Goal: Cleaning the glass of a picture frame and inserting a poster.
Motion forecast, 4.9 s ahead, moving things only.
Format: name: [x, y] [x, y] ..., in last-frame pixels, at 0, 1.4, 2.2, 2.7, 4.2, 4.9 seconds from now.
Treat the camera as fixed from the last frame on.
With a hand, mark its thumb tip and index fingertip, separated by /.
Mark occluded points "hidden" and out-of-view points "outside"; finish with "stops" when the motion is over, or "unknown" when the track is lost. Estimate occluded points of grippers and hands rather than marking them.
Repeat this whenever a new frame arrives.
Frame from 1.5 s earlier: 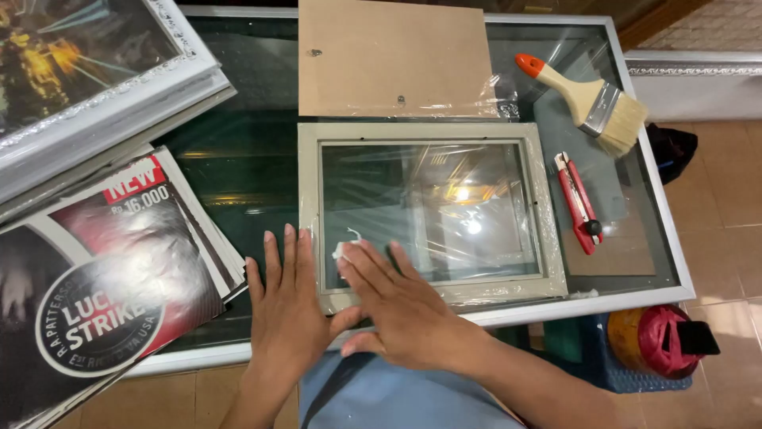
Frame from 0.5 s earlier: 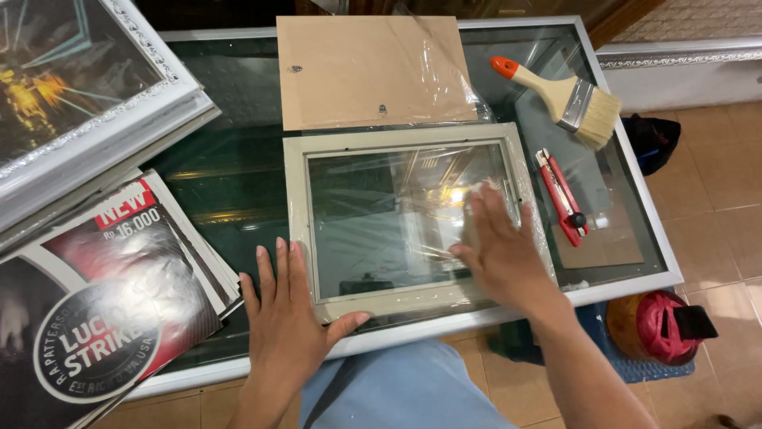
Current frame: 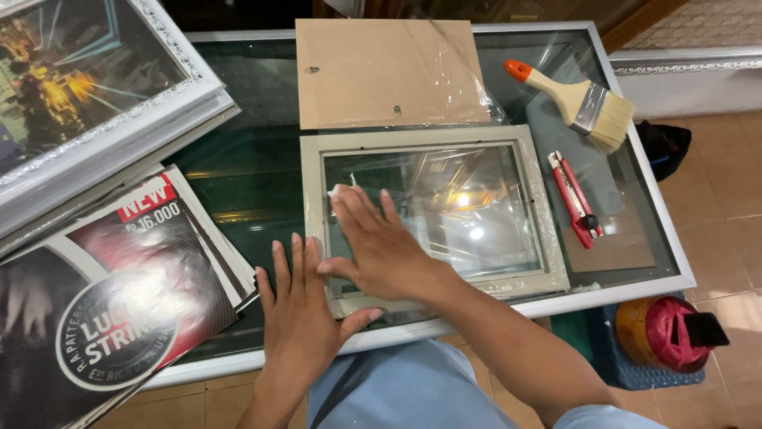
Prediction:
crumpled white tissue: [338, 192] [507, 143] [493, 169] [488, 225] [440, 144] [429, 174]
right hand: [325, 265]/[339, 200] [486, 197]/[504, 148] [474, 232]/[489, 178] [470, 296]/[486, 224] [416, 203]/[436, 149] [411, 240]/[428, 180]

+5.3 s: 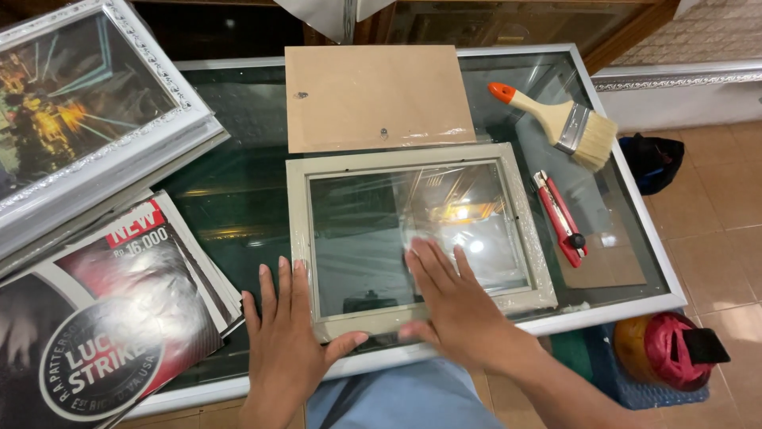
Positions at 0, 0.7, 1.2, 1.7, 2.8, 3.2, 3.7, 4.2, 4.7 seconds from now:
crumpled white tissue: [411, 247] [387, 191] [392, 227] [392, 255] [364, 251] [341, 213] [321, 204] [463, 171] [312, 191]
right hand: [398, 331]/[411, 251] [372, 259]/[388, 195] [385, 304]/[393, 232] [383, 346]/[394, 261] [355, 336]/[366, 258] [334, 290]/[344, 216] [308, 274]/[324, 209] [445, 223]/[459, 174] [293, 264]/[313, 196]

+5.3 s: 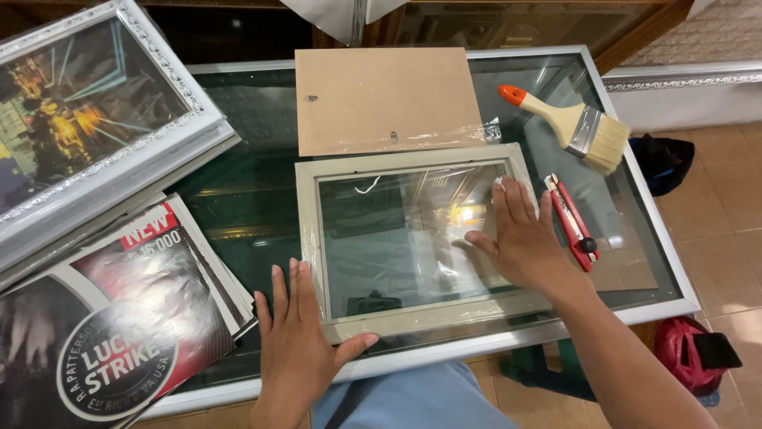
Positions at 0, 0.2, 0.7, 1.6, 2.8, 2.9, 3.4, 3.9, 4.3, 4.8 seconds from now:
crumpled white tissue: [500, 182] [458, 184] [379, 202] [366, 223] [514, 244] [489, 249] [352, 275] [474, 256] [329, 295] [446, 191]
right hand: [473, 233]/[501, 187] [420, 239]/[454, 186] [360, 271]/[378, 209] [355, 300]/[368, 229] [493, 295]/[508, 242] [475, 293]/[504, 243] [351, 364]/[355, 284] [438, 324]/[470, 263] [337, 394]/[333, 306] [438, 249]/[448, 196]

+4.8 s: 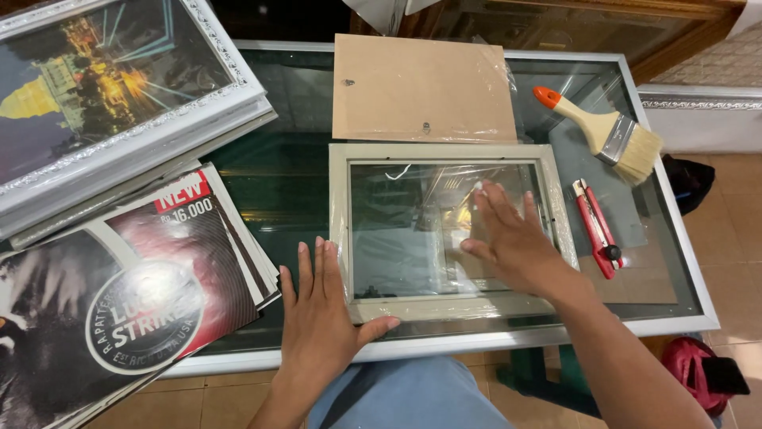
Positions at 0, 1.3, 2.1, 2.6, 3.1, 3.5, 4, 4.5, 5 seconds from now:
crumpled white tissue: [481, 187] [514, 195] [348, 165] [347, 158] [388, 163] [428, 165] [500, 166] [529, 163] [419, 198]
left hand: [400, 323]/[327, 250] [395, 325]/[322, 249] [394, 325]/[326, 244] [332, 162]/[337, 139] [343, 165]/[339, 142] [343, 166]/[339, 143] [344, 165]/[339, 142] [343, 164]/[339, 142] [329, 157]/[333, 138]
right hand: [467, 243]/[481, 193] [518, 207]/[512, 191] [358, 175]/[348, 160] [361, 175]/[352, 166] [403, 176]/[394, 163] [445, 177]/[434, 165] [510, 180]/[503, 160] [532, 171]/[535, 163] [427, 206]/[409, 190]

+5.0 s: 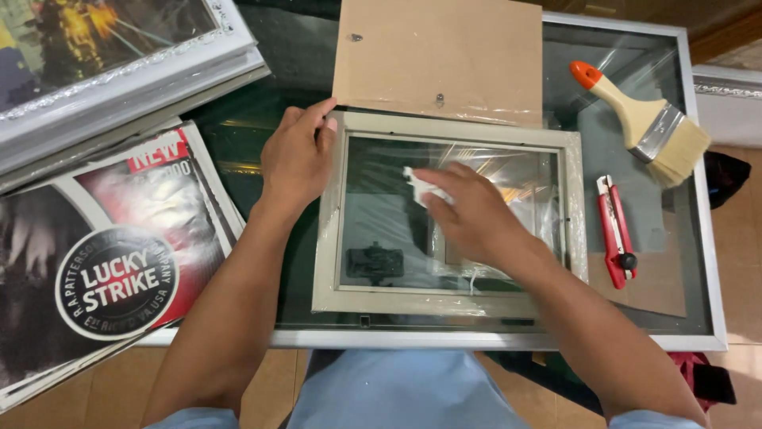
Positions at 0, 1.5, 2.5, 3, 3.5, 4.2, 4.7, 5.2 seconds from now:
crumpled white tissue: [423, 187] [348, 284] [364, 262] [378, 276] [418, 276] [543, 280] [569, 277] [570, 205]
left hand: [329, 128]/[335, 106] [335, 120]/[317, 93] [345, 266]/[366, 264] [357, 286]/[385, 281] [406, 273]/[419, 267] [526, 277]/[534, 263] [561, 262]/[555, 257] [552, 200]/[550, 194]
right hand: [430, 198]/[413, 176] [369, 285]/[341, 281] [561, 228]/[572, 198] [566, 231]/[579, 199] [563, 225]/[570, 194] [593, 213]/[583, 190] [604, 214]/[584, 196] [580, 225]/[580, 205]

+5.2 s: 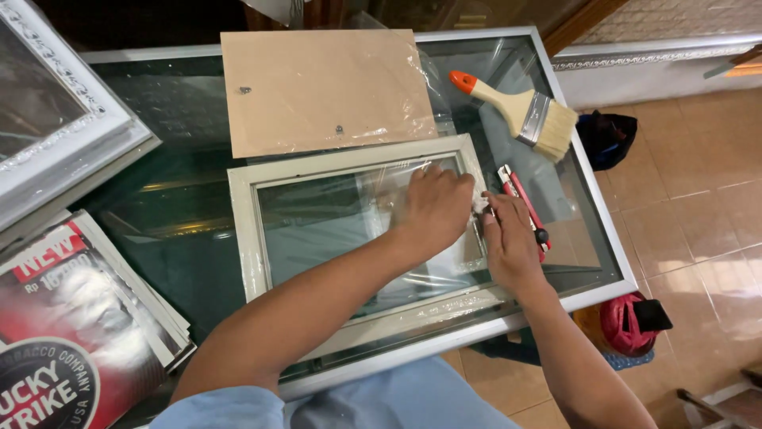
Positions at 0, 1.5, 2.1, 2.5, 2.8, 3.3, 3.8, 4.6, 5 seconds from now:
crumpled white tissue: [477, 200] [306, 186] [287, 244] [249, 200] [245, 199] [266, 306] [253, 193] [376, 182] [439, 166]
left hand: [461, 199]/[458, 194] [286, 193]/[284, 197] [272, 249]/[267, 215] [231, 249]/[218, 213] [228, 248]/[217, 213] [229, 245]/[212, 205] [231, 209]/[217, 172] [241, 211]/[230, 177] [246, 206]/[230, 174]
right hand: [489, 217]/[485, 199] [478, 228]/[481, 200] [432, 237]/[434, 202] [266, 202]/[257, 186] [253, 202]/[242, 198] [280, 307]/[260, 309] [248, 213]/[243, 206] [387, 192]/[375, 179] [453, 177]/[437, 159]

